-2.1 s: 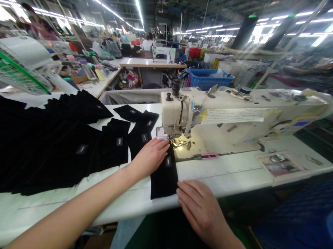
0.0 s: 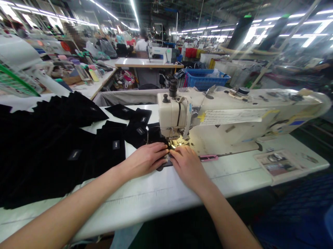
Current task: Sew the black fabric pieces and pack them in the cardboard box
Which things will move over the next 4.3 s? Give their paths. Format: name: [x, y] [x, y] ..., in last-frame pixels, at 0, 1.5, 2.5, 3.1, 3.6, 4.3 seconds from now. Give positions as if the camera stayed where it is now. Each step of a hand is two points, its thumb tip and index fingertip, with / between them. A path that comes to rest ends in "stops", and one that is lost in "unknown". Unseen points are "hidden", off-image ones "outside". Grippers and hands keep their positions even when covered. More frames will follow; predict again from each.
black fabric piece with label: [157, 137] [152, 139] [151, 175] [150, 178] [153, 179] [125, 221]
left hand: [165, 160]/[169, 153] [160, 166]/[165, 156] [153, 228]/[162, 208] [153, 233]/[163, 213] [157, 238]/[167, 218] [122, 201]/[130, 195]
right hand: [172, 158]/[169, 154] [179, 161]/[174, 161] [166, 151]/[164, 149] [168, 163]/[168, 165] [209, 221]/[209, 198] outside/[115, 248]

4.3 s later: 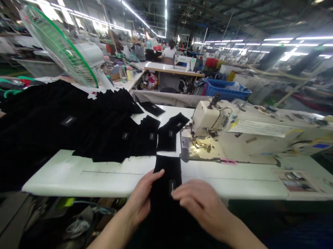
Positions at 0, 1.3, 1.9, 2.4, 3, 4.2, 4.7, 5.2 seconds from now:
black fabric piece with label: [167, 138] [151, 177] [152, 181] [142, 189] hidden [148, 131] hidden hidden
black fabric piece with label: [178, 122] [178, 122] [158, 147] [161, 181] [157, 185] [175, 158] [179, 167] [177, 169]
left hand: [165, 171]/[168, 170] [146, 158]/[157, 160] [148, 161]/[160, 163] [149, 164]/[163, 171] [148, 166]/[157, 170] [146, 128]/[143, 118] [181, 162]/[197, 152] [184, 157]/[183, 158]
right hand: [180, 192]/[173, 193] [162, 156]/[161, 156] [171, 157]/[164, 154] [156, 218]/[153, 221] [163, 162]/[162, 163] [183, 163]/[180, 163] [188, 174]/[194, 154] [203, 166]/[204, 158]

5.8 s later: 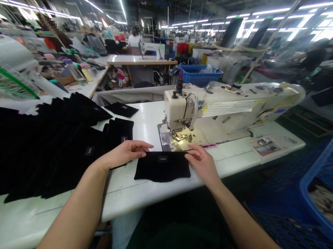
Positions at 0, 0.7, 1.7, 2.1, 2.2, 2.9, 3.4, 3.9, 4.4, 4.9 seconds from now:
black fabric piece with label: [162, 166] [162, 164] [160, 162] [162, 162] [162, 162] [162, 164] [162, 164] [134, 173] [114, 153] hidden
left hand: [147, 155]/[153, 148] [144, 153]/[151, 145] [141, 149]/[148, 142] [141, 152]/[148, 143] [141, 152]/[147, 143] [142, 150]/[148, 144] [143, 147]/[147, 144] [121, 139]/[129, 133] [123, 132]/[129, 129] [132, 153]/[124, 136]
right hand: [186, 155]/[187, 147] [186, 151]/[185, 146] [185, 150]/[185, 143] [186, 151]/[184, 145] [186, 151]/[184, 146] [186, 153]/[184, 149] [184, 156]/[181, 152] [157, 177]/[160, 178] [130, 147]/[131, 147] [122, 123]/[123, 118]

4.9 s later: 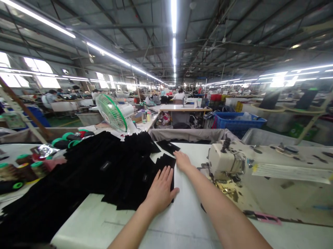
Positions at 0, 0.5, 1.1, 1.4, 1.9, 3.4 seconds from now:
black fabric piece with label: [169, 147] [191, 167] [174, 198] [173, 199] [170, 195] [168, 179]
left hand: [177, 189]/[173, 170] [168, 174]/[173, 174] [172, 186]/[172, 178] [170, 184]/[169, 175] [167, 183]/[167, 173] [159, 172]/[159, 161]
right hand: [171, 157]/[173, 153] [191, 160]/[188, 160] [186, 210]/[187, 203] [183, 212]/[183, 206] [184, 217]/[179, 204] [176, 180]/[177, 175]

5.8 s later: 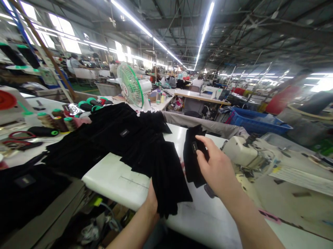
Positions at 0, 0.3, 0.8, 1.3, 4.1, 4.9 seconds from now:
stack of black fabric pieces: [174, 174] [173, 174] [177, 177] [182, 175] [190, 209] [192, 173]
left hand: [164, 165]/[174, 160] [165, 164]/[172, 159] [167, 162]/[175, 162] [165, 162]/[172, 161] [185, 237]/[172, 198] [183, 186]/[170, 167]
right hand: [202, 151]/[195, 139] [189, 160]/[178, 158] [182, 162]/[179, 165] [190, 156]/[189, 161] [188, 199]/[192, 190] [197, 171]/[199, 162]

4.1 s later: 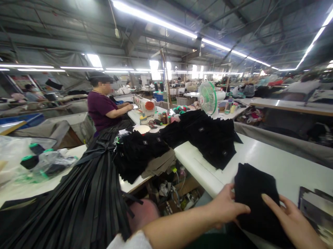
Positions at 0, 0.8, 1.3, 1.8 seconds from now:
stack of black fabric pieces: [258, 204] [268, 175] [240, 182] [227, 146]
left hand: [249, 212]/[237, 187] [253, 178]/[238, 161] [236, 164]/[234, 165] [229, 142]/[225, 135]
right hand: [257, 191]/[264, 193] [276, 172]/[282, 168] [243, 172]/[245, 169] [231, 150]/[229, 151]

